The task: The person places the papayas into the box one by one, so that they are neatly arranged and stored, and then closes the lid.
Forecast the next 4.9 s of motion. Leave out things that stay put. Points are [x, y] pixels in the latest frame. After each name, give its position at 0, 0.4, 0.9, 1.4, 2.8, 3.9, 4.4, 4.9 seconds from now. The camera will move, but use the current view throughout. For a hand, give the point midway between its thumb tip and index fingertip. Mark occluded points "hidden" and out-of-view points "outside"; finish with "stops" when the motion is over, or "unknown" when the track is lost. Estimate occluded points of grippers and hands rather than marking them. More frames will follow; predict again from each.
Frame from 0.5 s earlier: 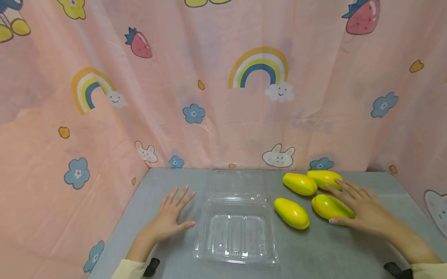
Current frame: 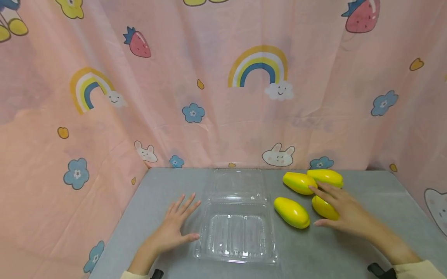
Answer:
yellow-green papaya: [292, 212] [292, 212] [292, 212] [292, 212] [293, 212] [293, 205] [290, 203] [282, 201]
left hand: [208, 217] [209, 226] [210, 234] [210, 237] [210, 231] [211, 231] unknown
right hand: [315, 204] [304, 206] [298, 208] [296, 208] [298, 210] [301, 204] [298, 201] [290, 200]

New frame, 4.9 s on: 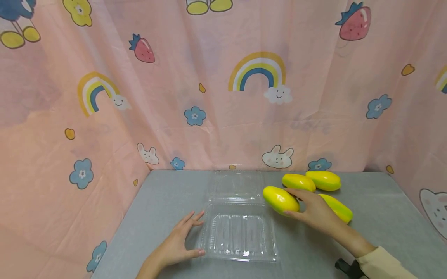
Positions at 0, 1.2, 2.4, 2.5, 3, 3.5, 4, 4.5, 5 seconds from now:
yellow-green papaya: [281, 201] [254, 202] [230, 201] [228, 201] [222, 205] [219, 210] [220, 213] stops
right hand: [289, 199] [265, 201] [241, 199] [239, 199] [233, 203] [230, 208] [231, 211] stops

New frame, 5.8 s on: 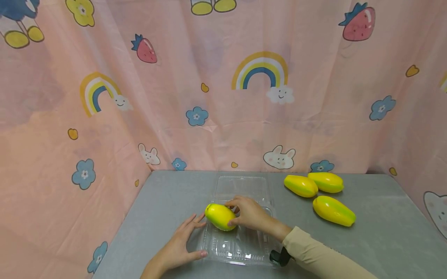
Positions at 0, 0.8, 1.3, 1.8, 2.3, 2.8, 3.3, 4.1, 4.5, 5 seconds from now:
right hand: [232, 214] [233, 211] [241, 208] [258, 203] [279, 199] [295, 192] [306, 184] [310, 178] [311, 180] [312, 182]

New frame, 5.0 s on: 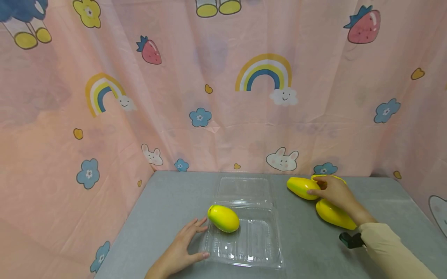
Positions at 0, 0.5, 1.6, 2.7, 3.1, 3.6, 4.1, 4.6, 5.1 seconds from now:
yellow-green papaya: [304, 188] [304, 188] [303, 188] [302, 187] [298, 188] [292, 190] [283, 193] [275, 197] [270, 201]
right hand: [315, 184] [314, 185] [314, 185] [313, 184] [309, 186] [303, 188] [295, 192] [289, 194] [283, 198]

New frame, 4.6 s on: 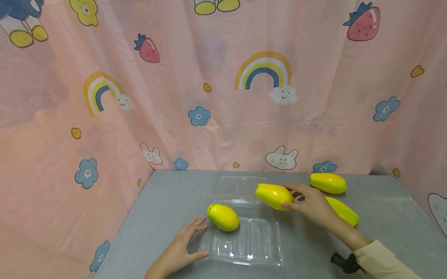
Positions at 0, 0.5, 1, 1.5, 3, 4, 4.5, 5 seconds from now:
yellow-green papaya: [275, 196] [269, 199] [265, 201] [262, 205] [255, 214] [253, 216] stops
right hand: [288, 193] [283, 197] [278, 199] [275, 203] [267, 212] [266, 216] stops

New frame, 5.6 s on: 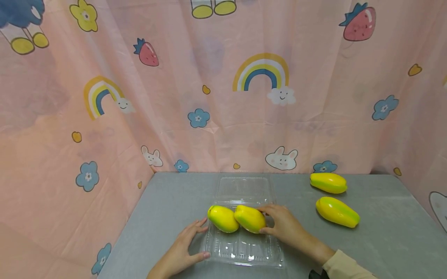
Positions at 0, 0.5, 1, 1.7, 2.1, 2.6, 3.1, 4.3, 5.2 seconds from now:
right hand: [263, 219] [263, 220] [263, 220] [262, 219] [263, 219] [264, 217] [274, 211] [321, 182] [339, 176]

